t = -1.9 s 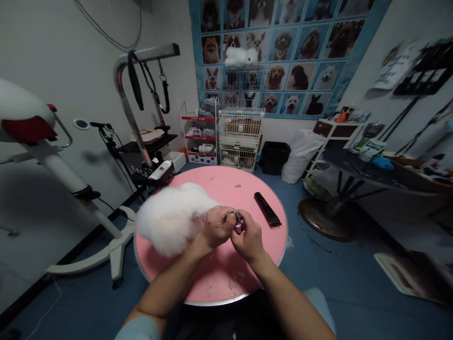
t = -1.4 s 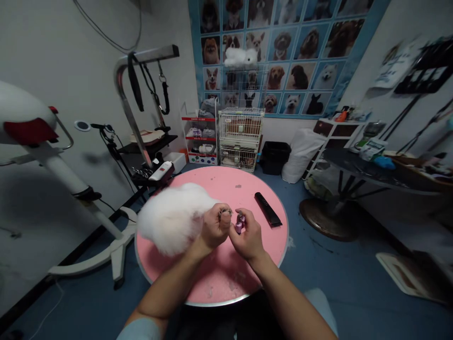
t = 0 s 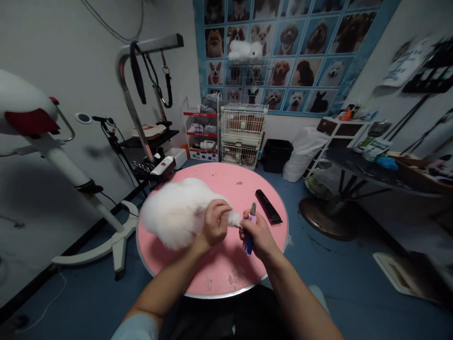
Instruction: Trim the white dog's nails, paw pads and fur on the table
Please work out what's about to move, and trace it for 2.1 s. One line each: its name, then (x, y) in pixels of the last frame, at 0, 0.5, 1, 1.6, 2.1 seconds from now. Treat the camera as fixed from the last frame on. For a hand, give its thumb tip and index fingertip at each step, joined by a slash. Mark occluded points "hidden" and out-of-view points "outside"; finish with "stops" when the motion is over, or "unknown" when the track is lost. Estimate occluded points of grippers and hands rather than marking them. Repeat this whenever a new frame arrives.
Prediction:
purple and blue nail clippers: (251, 225) (253, 234) (255, 236) (257, 208) (257, 211)
left hand: (225, 217)/(231, 212) (230, 221)/(237, 216) (236, 221)/(240, 219) (235, 220)/(237, 222) (234, 221)/(235, 224)
right hand: (240, 222)/(246, 218) (246, 221)/(247, 222) (247, 222)/(248, 224) (247, 210)/(245, 211) (246, 210)/(245, 210)

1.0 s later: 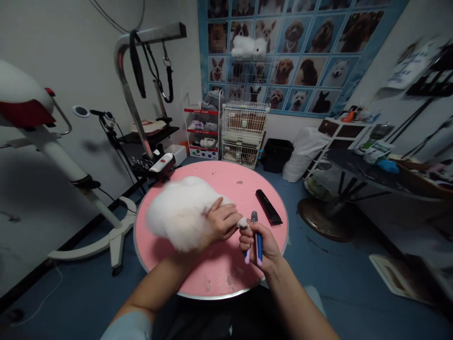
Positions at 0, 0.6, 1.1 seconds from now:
purple and blue nail clippers: (256, 238) (259, 209) (259, 212)
right hand: (249, 223)/(248, 225) (249, 211)/(247, 211) (247, 211)/(246, 211)

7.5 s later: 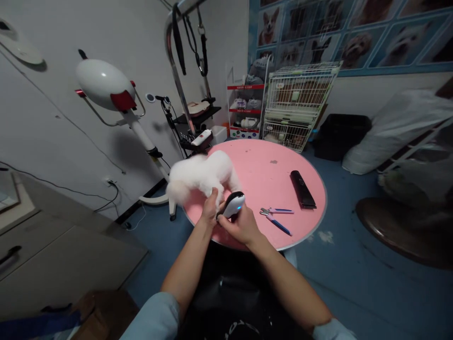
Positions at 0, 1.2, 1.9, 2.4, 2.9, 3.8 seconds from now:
white and black electric trimmer: (232, 205) (236, 199) (251, 221) (252, 223) (256, 219) (274, 237)
left hand: (214, 185)/(221, 199) (212, 183)/(215, 198) (205, 185)/(212, 194) (204, 185)/(212, 193) (209, 184)/(213, 194) (237, 190)/(233, 201)
right hand: (222, 217)/(226, 207) (225, 207)/(231, 201) (239, 223)/(245, 212) (240, 227)/(244, 214) (239, 221)/(246, 212) (255, 234)/(263, 223)

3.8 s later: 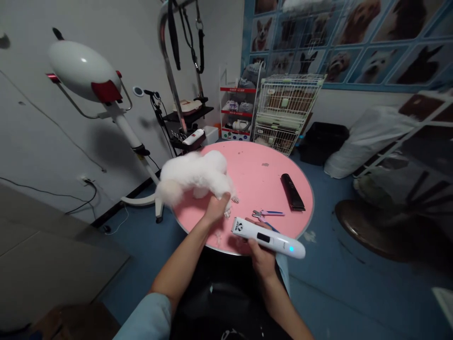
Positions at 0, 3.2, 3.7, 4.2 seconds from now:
white and black electric trimmer: (268, 239) (278, 222) (266, 213) (256, 205)
left hand: (231, 192)/(227, 202) (238, 199)/(235, 196) (236, 200)/(235, 195) unknown
right hand: (249, 236)/(257, 225) (273, 219)/(268, 216) (255, 213)/(255, 212) (241, 211)/(241, 211)

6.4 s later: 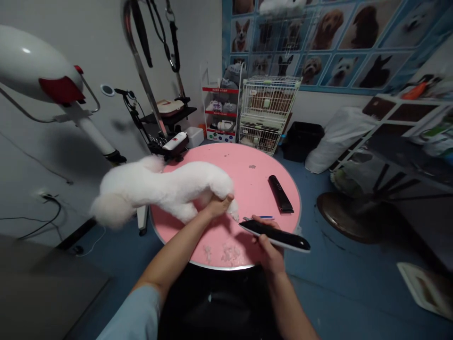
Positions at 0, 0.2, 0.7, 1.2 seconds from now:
white and black electric trimmer: (275, 236) (247, 256) (225, 250) (226, 251)
right hand: (260, 234)/(264, 223) (236, 247)/(239, 238) (227, 236)/(219, 228) (228, 234)/(220, 226)

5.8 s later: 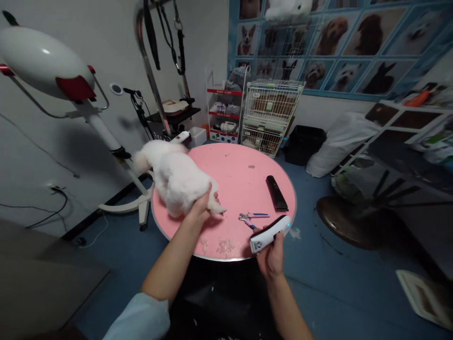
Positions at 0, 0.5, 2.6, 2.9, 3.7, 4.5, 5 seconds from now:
white and black electric trimmer: (270, 234) hidden (249, 236) (231, 216) (228, 224) (235, 242) (251, 201)
fluffy white dog: (178, 176) (176, 181) (165, 186) (163, 185) (161, 184) (162, 184) (165, 183)
left hand: (211, 181)/(215, 191) (216, 191)/(216, 200) (196, 201)/(193, 201) (187, 204)/(192, 206) (180, 215)/(185, 215) (190, 195)/(191, 204) (189, 198)/(201, 208)

